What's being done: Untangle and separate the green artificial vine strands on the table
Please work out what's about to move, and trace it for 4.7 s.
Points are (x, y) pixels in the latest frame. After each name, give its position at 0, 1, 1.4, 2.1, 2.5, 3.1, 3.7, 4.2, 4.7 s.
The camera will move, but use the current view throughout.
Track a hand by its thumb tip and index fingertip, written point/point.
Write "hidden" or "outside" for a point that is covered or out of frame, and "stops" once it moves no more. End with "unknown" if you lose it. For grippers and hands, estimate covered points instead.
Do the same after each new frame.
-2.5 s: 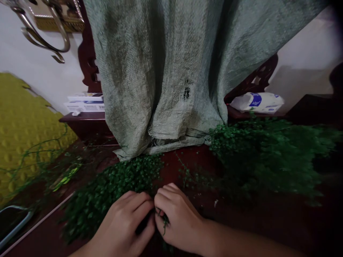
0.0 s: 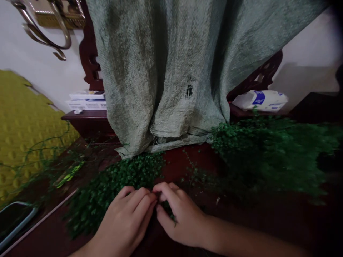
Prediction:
green artificial vine strand: (167, 211) (168, 213) (166, 220) (166, 220) (168, 222) (169, 213) (167, 218) (168, 221) (169, 225)
left hand: (150, 203)/(158, 202) (149, 202)/(153, 209) (151, 206)/(154, 214) (152, 208)/(153, 217) (152, 208)/(156, 216) (150, 209)/(153, 215) (150, 203)/(155, 201) (151, 209)/(154, 213) (151, 208)/(156, 211)
right hand: (161, 208)/(152, 196) (158, 207)/(162, 212) (161, 217)/(161, 219) (164, 215)/(163, 220) (165, 215)/(165, 223) (158, 202)/(162, 213) (158, 202)/(157, 208) (160, 214)/(162, 221) (164, 217)/(163, 227)

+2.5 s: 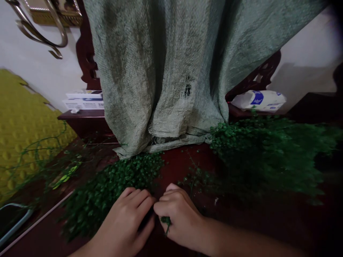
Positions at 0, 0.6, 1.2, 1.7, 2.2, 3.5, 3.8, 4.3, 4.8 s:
green artificial vine strand: (166, 223) (167, 214) (165, 219) (166, 222) (167, 226) (165, 213) (166, 215) (165, 209) (165, 212)
left hand: (150, 209)/(154, 216) (148, 209)/(151, 216) (148, 204)/(153, 202) (149, 210)/(152, 213) (149, 209)/(154, 212) (149, 209)/(151, 214) (149, 208)/(151, 214) (147, 203)/(155, 199) (147, 204)/(157, 200)
right hand: (163, 216)/(164, 224) (156, 203)/(160, 214) (156, 203)/(155, 209) (158, 214)/(160, 222) (162, 218)/(161, 228) (155, 205)/(160, 215) (154, 205)/(158, 216) (157, 200)/(149, 205) (155, 208)/(153, 209)

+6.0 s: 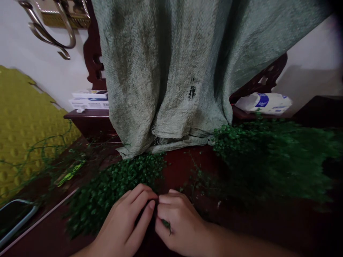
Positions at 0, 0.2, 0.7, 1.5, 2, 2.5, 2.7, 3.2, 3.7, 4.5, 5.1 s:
green artificial vine strand: (167, 225) (168, 228) (172, 210) (167, 205) (167, 204) (168, 203) (167, 201) (167, 204) (172, 216) stops
left hand: (152, 205)/(162, 203) (153, 205)/(162, 203) (154, 206)/(162, 203) (155, 209)/(164, 197) (156, 208)/(164, 203) (154, 206)/(162, 198) (153, 206)/(160, 194) (153, 207)/(160, 195) (154, 208)/(161, 204) stops
right hand: (159, 217)/(164, 230) (159, 218)/(166, 233) (164, 204)/(171, 214) (167, 212)/(160, 194) (169, 207)/(166, 203) (163, 200)/(159, 198) (164, 196)/(159, 197) (163, 199)/(162, 207) (164, 211)/(170, 222) (168, 211)/(170, 218) (168, 211)/(167, 214)

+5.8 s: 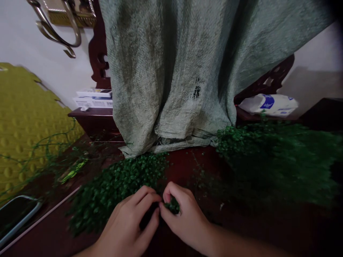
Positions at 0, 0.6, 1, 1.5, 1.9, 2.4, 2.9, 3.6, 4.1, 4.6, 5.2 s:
green artificial vine strand: (173, 207) (172, 205) (169, 207) (166, 204) (167, 205) (168, 202) (169, 205) (167, 206) (166, 206) (188, 226) (191, 220)
left hand: (157, 210)/(167, 203) (157, 208)/(165, 200) (158, 210)/(165, 204) (155, 210)/(163, 206) (155, 210)/(164, 205) (156, 210)/(160, 211) (156, 211)/(163, 205) (155, 213)/(172, 197) (157, 207)/(166, 198) unknown
right hand: (166, 206)/(169, 206) (159, 198)/(164, 208) (166, 208)/(168, 214) (160, 205)/(159, 211) (165, 209)/(159, 206) (167, 203)/(161, 214) (166, 206)/(165, 220) (169, 210)/(160, 207) (162, 206)/(168, 217) (160, 200)/(171, 212) (164, 194)/(171, 207)

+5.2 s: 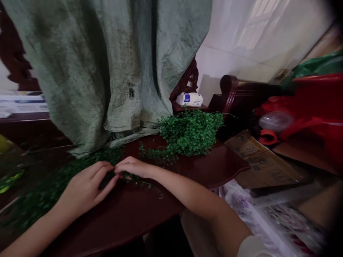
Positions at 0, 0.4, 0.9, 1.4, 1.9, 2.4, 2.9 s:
green artificial vine strand: (135, 181) (139, 181) (138, 186) (132, 188) (129, 181) stops
left hand: (114, 179)/(114, 172) (116, 179)/(117, 179) (112, 179)/(113, 182) (103, 173)/(104, 170) (103, 173)/(104, 170) (103, 172)/(103, 169) (88, 171)/(91, 167)
right hand: (114, 172)/(119, 177) (117, 176)/(123, 180) (114, 176)/(126, 175) (114, 170)/(110, 169) (119, 161)/(121, 164) (117, 164)/(119, 167) (117, 167)/(118, 168)

